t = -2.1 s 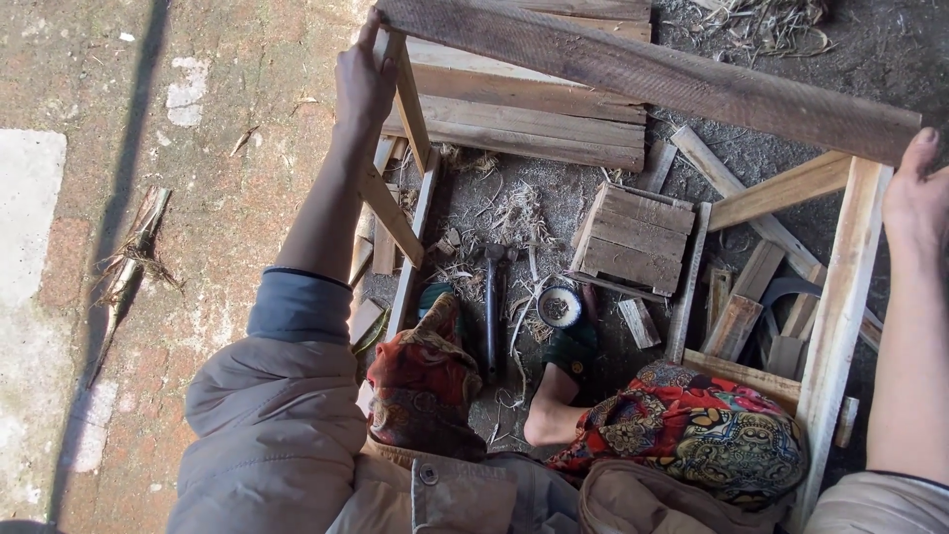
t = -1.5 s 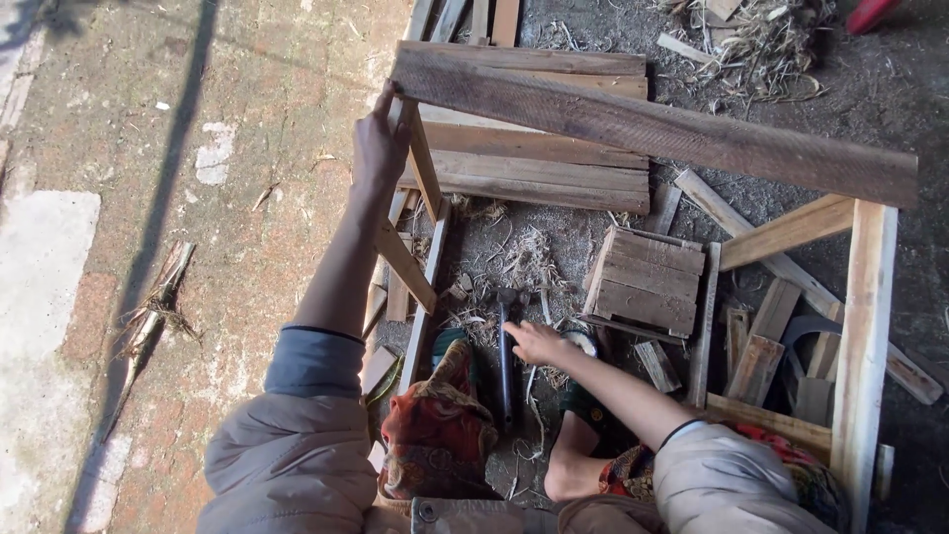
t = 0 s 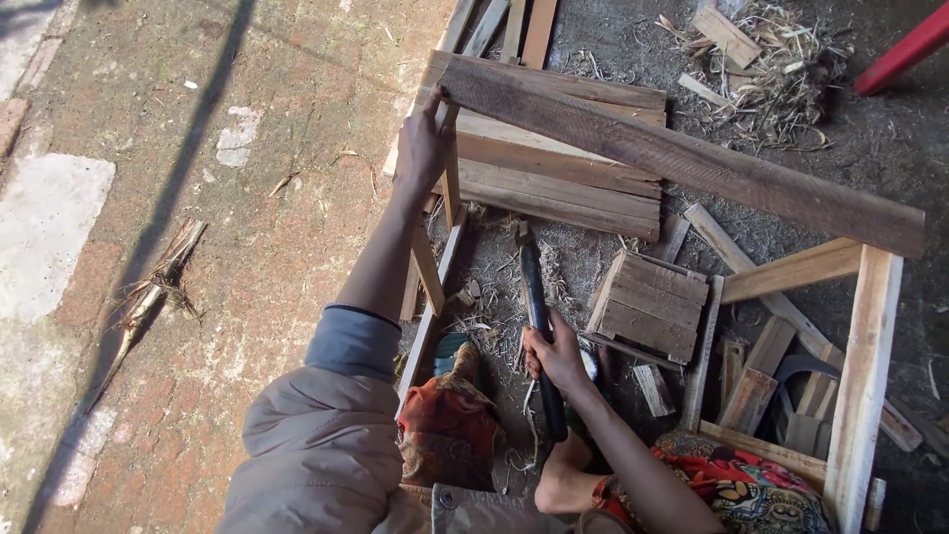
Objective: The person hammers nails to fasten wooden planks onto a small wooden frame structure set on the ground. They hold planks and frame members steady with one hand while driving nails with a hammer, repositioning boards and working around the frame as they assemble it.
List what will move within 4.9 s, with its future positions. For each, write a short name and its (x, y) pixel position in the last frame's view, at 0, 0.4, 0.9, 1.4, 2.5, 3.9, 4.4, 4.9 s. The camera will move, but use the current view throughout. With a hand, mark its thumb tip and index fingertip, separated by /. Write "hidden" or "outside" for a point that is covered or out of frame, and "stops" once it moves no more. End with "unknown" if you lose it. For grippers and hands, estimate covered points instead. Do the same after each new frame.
claw hammer with dark handle: (538, 319) (551, 262) (501, 132) (481, 139) (493, 140) (495, 134) (499, 139) (502, 121)
long dark wooden plank: (675, 157) (676, 154) (694, 161) (685, 153) stops
left hand: (439, 128)/(441, 85) (441, 128)/(443, 83) (445, 127)/(445, 86) (451, 112)/(442, 88) (447, 120)/(445, 82) (456, 109)/(448, 87) (458, 112)/(430, 95) (456, 134)/(447, 135)
right hand: (525, 335)/(526, 313) (537, 283)/(530, 247) (493, 140)/(491, 140) (472, 146)/(474, 154) (489, 154)/(490, 157) (482, 141)/(483, 142) (487, 142)/(488, 143) (490, 114)/(485, 117)

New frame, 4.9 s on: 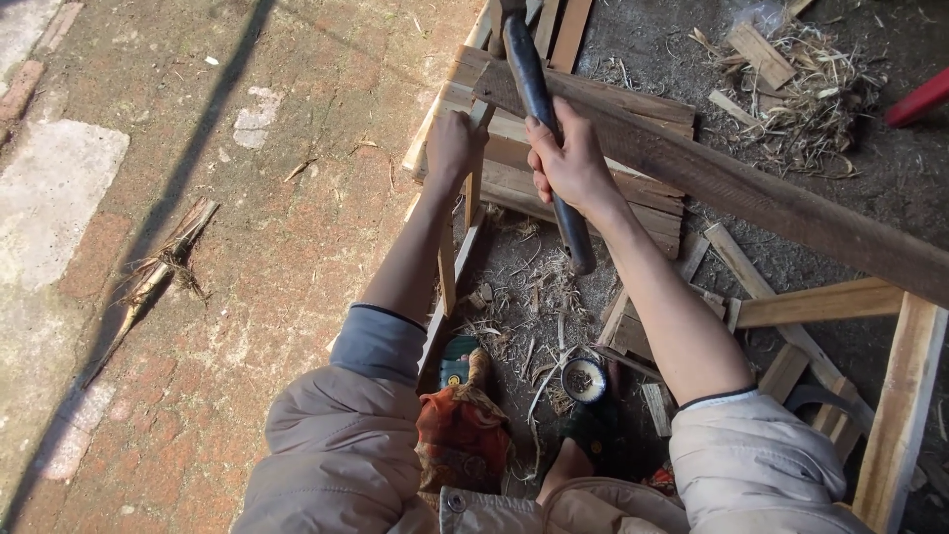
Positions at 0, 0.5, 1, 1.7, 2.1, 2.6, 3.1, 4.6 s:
claw hammer with dark handle: (544, 125) (537, 116) (537, 115) (550, 111) (691, 208) (554, 348) (520, 332) (507, 343)
long dark wooden plank: (716, 175) (711, 174) (709, 176) (634, 208) (598, 177) (615, 185) (615, 182) (700, 190)
left hand: (483, 132)/(474, 132) (482, 136)/(469, 137) (474, 133)/(469, 145) (489, 136)/(482, 145) (485, 139)/(471, 89) (500, 109)/(503, 75) (484, 113)/(490, 71) (474, 127)/(484, 81)
right hand: (532, 116)/(526, 119) (529, 108)/(523, 106) (520, 113)/(517, 117) (533, 110)/(527, 100) (662, 228)/(664, 187) (539, 342)/(543, 331) (510, 336)/(522, 312) (820, 254)/(800, 254)

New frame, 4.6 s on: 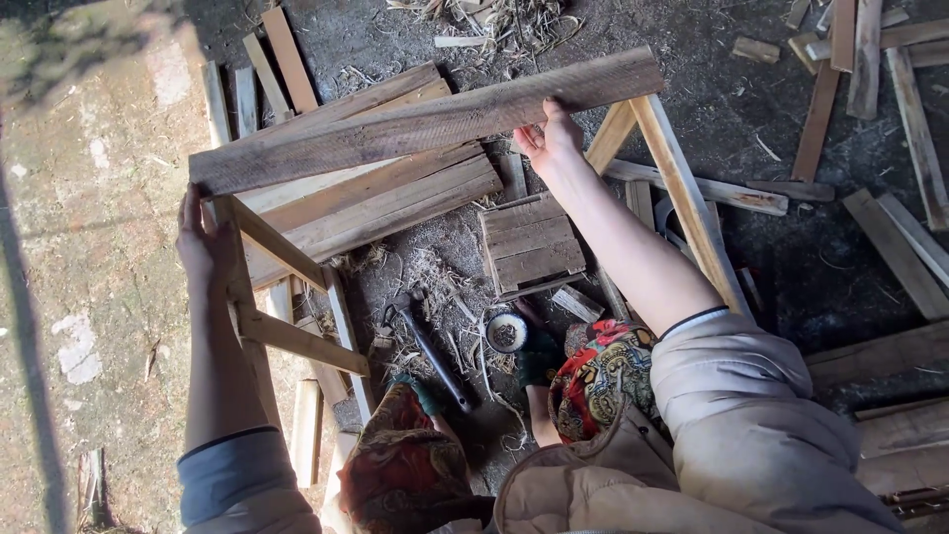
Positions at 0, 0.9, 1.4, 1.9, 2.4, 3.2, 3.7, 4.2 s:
pale wooden side frame with crossbars: (675, 289) (670, 303) (663, 300) (666, 310) (669, 312) (675, 309) (670, 306) (667, 303)
left hand: (226, 220)/(194, 182) (219, 218)/(199, 174) (208, 182)/(188, 167) (192, 175)/(195, 164) (185, 167)/(200, 150) (188, 148)/(202, 141) (184, 141)/(195, 134) (175, 146)/(192, 138)
right hand: (549, 99)/(542, 108) (634, 63)/(654, 35) (630, 58)/(643, 39) (634, 72)/(630, 44) (641, 63)/(631, 50) (652, 45)/(640, 39) (650, 45)/(637, 36) (653, 41)/(635, 25)

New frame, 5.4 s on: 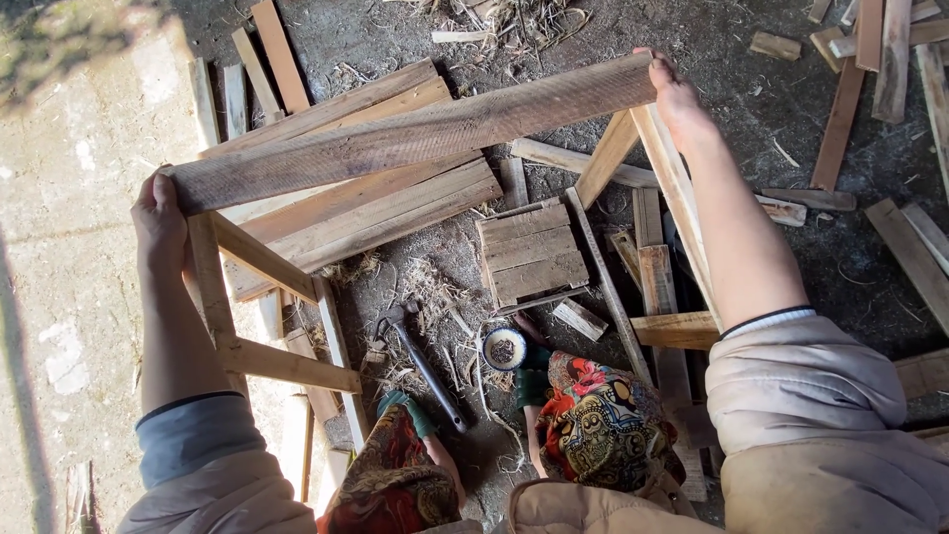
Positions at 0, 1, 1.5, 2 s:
wooden side frame with crossbars: (294, 366) (274, 353) stops
left hand: (159, 178)/(176, 168) (404, 151)/(423, 106) stops
right hand: (656, 60)/(631, 51) (645, 64)/(626, 54) (625, 127)/(635, 68) (636, 123)/(646, 61)

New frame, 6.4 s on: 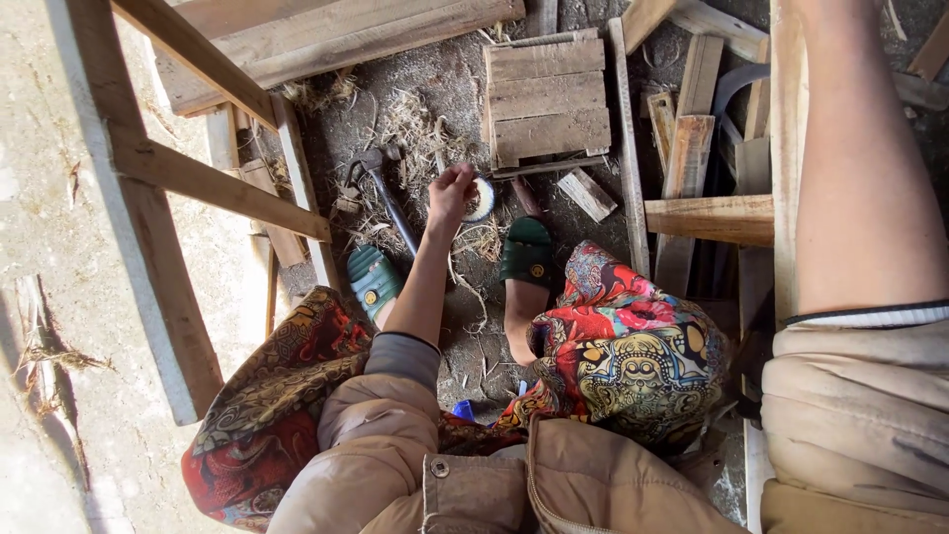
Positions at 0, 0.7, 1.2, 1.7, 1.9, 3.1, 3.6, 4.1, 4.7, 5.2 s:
claw hammer with dark handle: (393, 211) (393, 211) (393, 211) (399, 232) (400, 233) (528, 175) (545, 194) stops
pale wooden side frame with crossbars: hidden hidden (700, 218) (700, 229) (702, 228) (698, 253) (701, 250) (699, 267) (706, 254) (687, 241)
small metal nail: hidden (488, 175) hidden hidden hidden hidden hidden hidden hidden outside
left hand: (468, 170)/(469, 171) (478, 166)/(489, 160) (435, 174)/(434, 167) (415, 241)/(402, 246) (420, 247)/(397, 250) (541, 197)/(529, 206) (535, 193)/(554, 169) (631, 24)/(632, 19) outside outside

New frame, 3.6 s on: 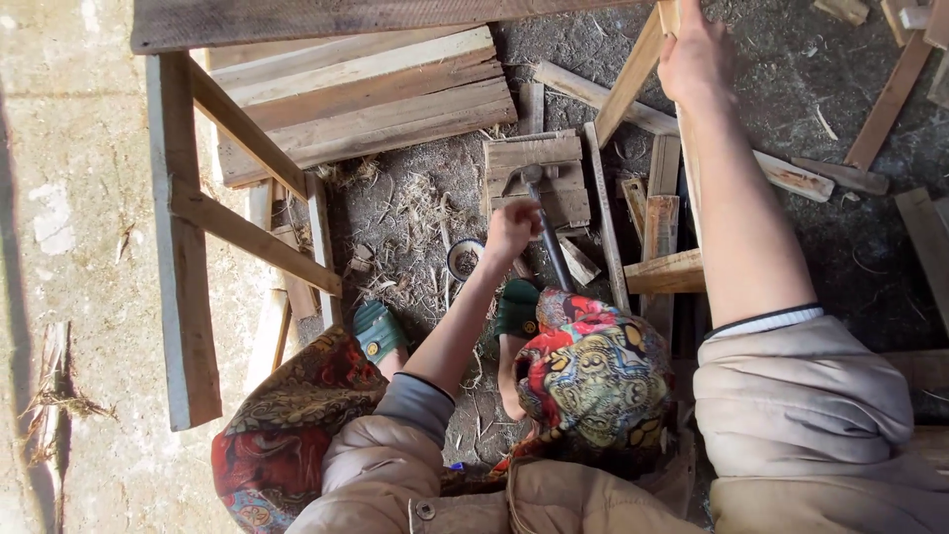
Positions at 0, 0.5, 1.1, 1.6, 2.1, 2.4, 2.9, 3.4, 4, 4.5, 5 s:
long dark wooden plank: (400, 7) (401, 23) (403, 16) (381, 7) (379, 13) (380, 14) (376, 9) (382, 10) stops
pale wooden side frame with crossbars: (666, 273) (664, 287) (668, 274) (650, 262) (649, 264) (650, 264) (648, 265) (652, 268) stops
left hand: (524, 225)/(541, 205) (583, 82)/(582, 78) outside outside outside outside outside outside outside stops
right hand: (680, 38)/outside (655, 41)/outside (656, 28)/outside (649, 53)/outside (649, 57)/outside (650, 57)/outside (652, 57)/outside (655, 58)/outside (658, 69)/outside outside outside

